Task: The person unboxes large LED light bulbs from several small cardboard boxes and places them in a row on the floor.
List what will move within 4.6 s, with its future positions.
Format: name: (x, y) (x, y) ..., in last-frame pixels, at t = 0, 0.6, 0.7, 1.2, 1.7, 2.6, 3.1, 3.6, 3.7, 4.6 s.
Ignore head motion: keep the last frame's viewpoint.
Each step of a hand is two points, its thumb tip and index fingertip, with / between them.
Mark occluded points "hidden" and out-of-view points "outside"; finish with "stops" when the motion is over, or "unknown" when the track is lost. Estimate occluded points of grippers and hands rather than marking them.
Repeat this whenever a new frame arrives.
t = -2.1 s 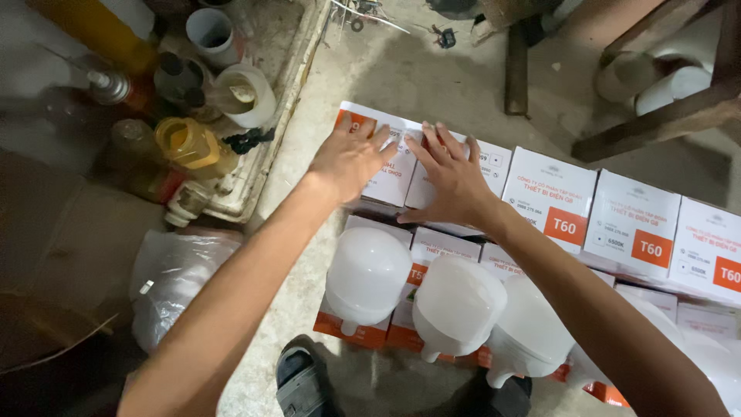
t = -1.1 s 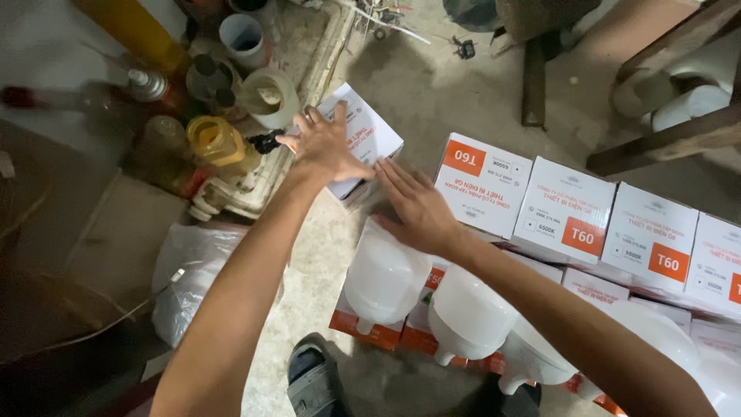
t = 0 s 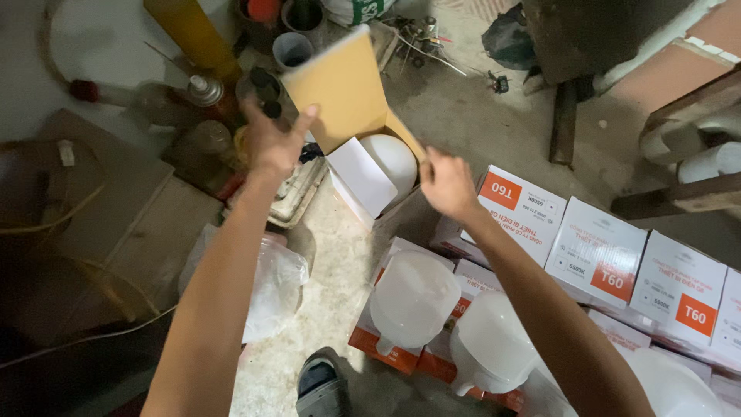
white and orange T60 bulb box: (373, 171) (379, 159) (385, 157) (367, 171) (364, 172) (358, 159) (374, 150) (406, 150) (406, 148) (412, 158)
large white LED bulb: (391, 162) (391, 162) (391, 162) (373, 168) (373, 166) (378, 146) (389, 142) (341, 48) (315, 45) (323, 130)
left hand: (307, 108)/(252, 97) (348, 157)/(350, 133) (371, 171)/(375, 152) (345, 201)/(366, 153) (356, 213)/(361, 121) (374, 180)/(365, 109) (394, 193)/(373, 102) (354, 98)/outside (338, 97)/outside (339, 188)/(350, 94)
right hand: (424, 165)/(427, 150) (426, 135)/(431, 137) (432, 128)/(438, 135) (406, 136)/(415, 135) (412, 130)/(422, 158) (376, 219)/(425, 126) (381, 207)/(446, 124) (390, 189)/(453, 136) (387, 180)/(447, 139) (443, 100)/(468, 40)

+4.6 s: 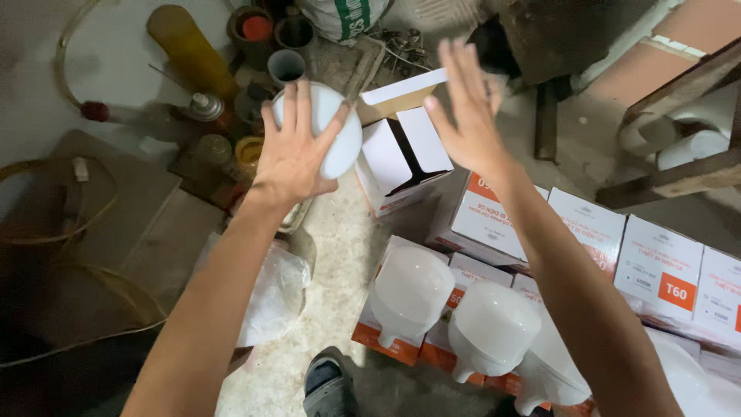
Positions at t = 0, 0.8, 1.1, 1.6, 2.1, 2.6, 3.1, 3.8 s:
white and orange T60 bulb box: (402, 156) (403, 151) (400, 150) (397, 149) (397, 145) (370, 157) (324, 236) (320, 242)
large white LED bulb: (317, 130) (334, 154) (332, 157) (324, 160) (326, 183) (292, 162) (271, 155) (266, 163)
left hand: (334, 187)/(341, 98) (339, 204)/(364, 125) (335, 211)/(365, 133) (328, 212)/(359, 137) (327, 229)/(360, 162) (304, 213)/(314, 133) (296, 200)/(281, 117) (290, 208)/(279, 122)
right hand: (428, 101)/(448, 45) (415, 180)/(398, 153) (415, 175)/(396, 155) (399, 186)/(398, 146) (405, 194)/(392, 100) (384, 188)/(379, 107) (363, 212)/(360, 187) (344, 278)/(285, 225)

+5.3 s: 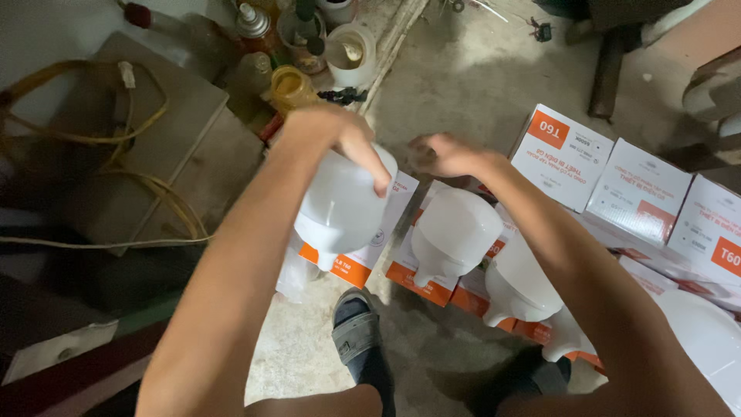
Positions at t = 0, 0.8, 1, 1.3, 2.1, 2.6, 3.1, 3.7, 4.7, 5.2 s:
large white LED bulb: (344, 203) (365, 200) stops
white and orange T60 bulb box: (556, 162) (556, 162) (556, 162) (556, 162) (556, 162) (553, 166) (541, 162) (527, 137) (518, 126) (518, 145)
left hand: (374, 191)/(357, 169) (386, 198)/(378, 145) (388, 197)/(375, 133) (387, 196)/(373, 143) (406, 177)/(390, 119) (492, 173)/(485, 140) (516, 142)/(493, 145) (494, 118)/(475, 113) (490, 110)/(482, 94) (510, 92)/(481, 68)
right hand: (414, 164)/(410, 144) (404, 203)/(409, 151) (391, 213)/(394, 154) (393, 211)/(381, 146) (419, 210)/(411, 148) (519, 204)/(525, 147) (566, 162)/(574, 194) (547, 156)/(562, 155) (551, 137)/(552, 131) (567, 106)/(564, 106)

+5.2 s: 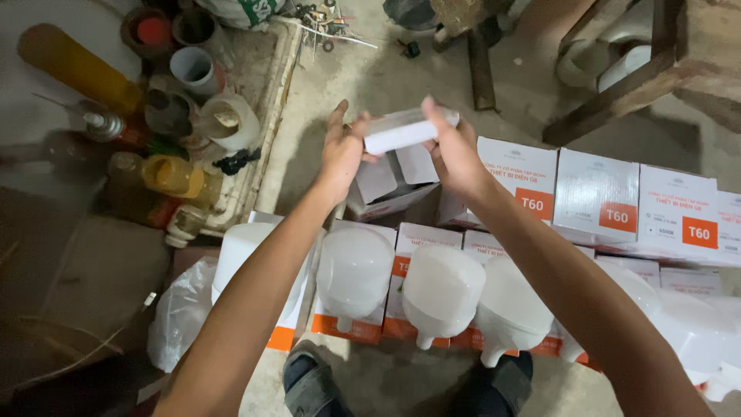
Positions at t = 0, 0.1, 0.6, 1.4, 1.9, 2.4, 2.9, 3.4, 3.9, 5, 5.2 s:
white and orange T60 bulb box: (394, 168) (392, 167) (374, 164) (358, 155) (354, 145) (338, 143) (370, 130) (397, 137) (394, 145) (398, 143) (400, 142)
large white LED bulb: hidden hidden (378, 164) (361, 161) (367, 144) (355, 148) (377, 117) (356, 110) (310, 59) (340, 103) (344, 109)
left hand: (373, 119)/(343, 101) (345, 106)/(337, 95) (371, 179)/(369, 146) (332, 196)/(350, 123) (371, 183)/(342, 99) (360, 182)/(329, 112) (383, 173)/(359, 68) (359, 167)/(300, 50) (328, 115)/(221, 10) (350, 163)/(341, 58) (350, 169)/(354, 71)
right hand: (429, 118)/(430, 117) (454, 100)/(424, 116) (387, 166)/(405, 147) (410, 110)/(422, 144) (362, 205)/(417, 114) (351, 211)/(375, 113) (390, 196)/(442, 103) (400, 187)/(424, 119) (401, 160)/(435, 117) (416, 184)/(386, 133) (409, 180)/(382, 135)

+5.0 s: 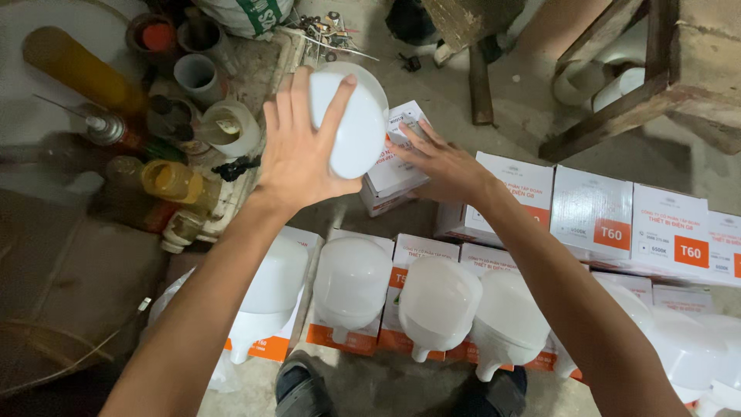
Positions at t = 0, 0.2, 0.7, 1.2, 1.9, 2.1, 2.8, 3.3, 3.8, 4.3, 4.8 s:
white and orange T60 bulb box: (399, 159) (402, 158) (400, 158) (403, 158) (395, 146) (390, 138) (388, 156) (380, 145) (336, 160) (322, 169) (315, 178)
large white LED bulb: (344, 119) (348, 125) (347, 125) (346, 126) (309, 117) (301, 115) (304, 125) (299, 125) (252, 123) (250, 125) (288, 111)
left hand: (351, 178)/(346, 77) (352, 183)/(359, 90) (351, 183)/(360, 91) (353, 181)/(354, 86) (331, 170)/(313, 74) (326, 160)/(301, 71) (324, 175)/(304, 86) (331, 169)/(290, 81) (301, 167)/(228, 78) (297, 167)/(225, 78) (308, 137)/(235, 40)
right hand: (416, 198)/(388, 147) (410, 194)/(383, 149) (416, 186)/(389, 156) (409, 183)/(396, 152) (374, 191)/(393, 135) (361, 174)/(386, 118) (380, 142)/(414, 96) (383, 182)/(413, 128) (339, 204)/(384, 141) (333, 225)/(353, 152) (322, 179)/(363, 92)

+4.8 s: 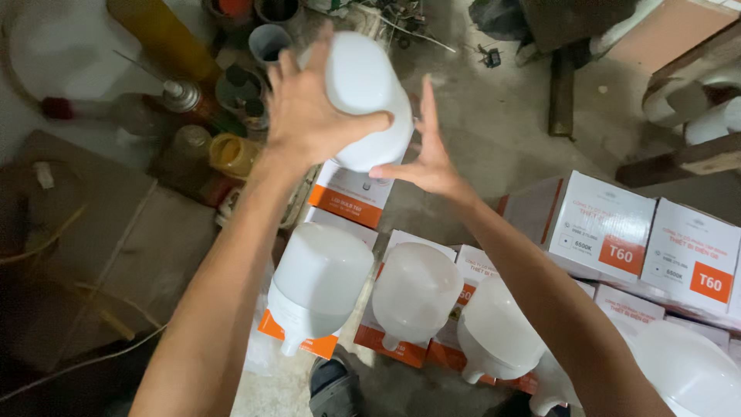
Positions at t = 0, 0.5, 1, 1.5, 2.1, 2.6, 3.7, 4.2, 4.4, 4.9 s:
large white LED bulb: (361, 102) (371, 117) (375, 126) (368, 131) (361, 134) stops
white and orange T60 bulb box: (588, 228) (588, 228) (588, 228) (588, 228) (588, 228) (588, 228) (542, 155) (506, 160) (509, 161) (507, 152)
left hand: (374, 129)/(318, 24) (385, 153)/(333, 83) (392, 162)/(325, 87) (385, 166)/(321, 88) (389, 136)/(345, 62) (506, 224)/(520, 183) (498, 184)/(475, 111) (449, 164)/(443, 128) (445, 161)/(460, 118) (462, 166)/(454, 101)
right hand: (378, 173)/(434, 88) (381, 160)/(368, 153) (392, 184)/(408, 158) (394, 159)/(417, 134) (406, 145)/(429, 134) (563, 172)/(559, 182) (528, 171)/(525, 193) (512, 170)/(505, 182) (503, 182)/(492, 205) (517, 172)/(506, 181)

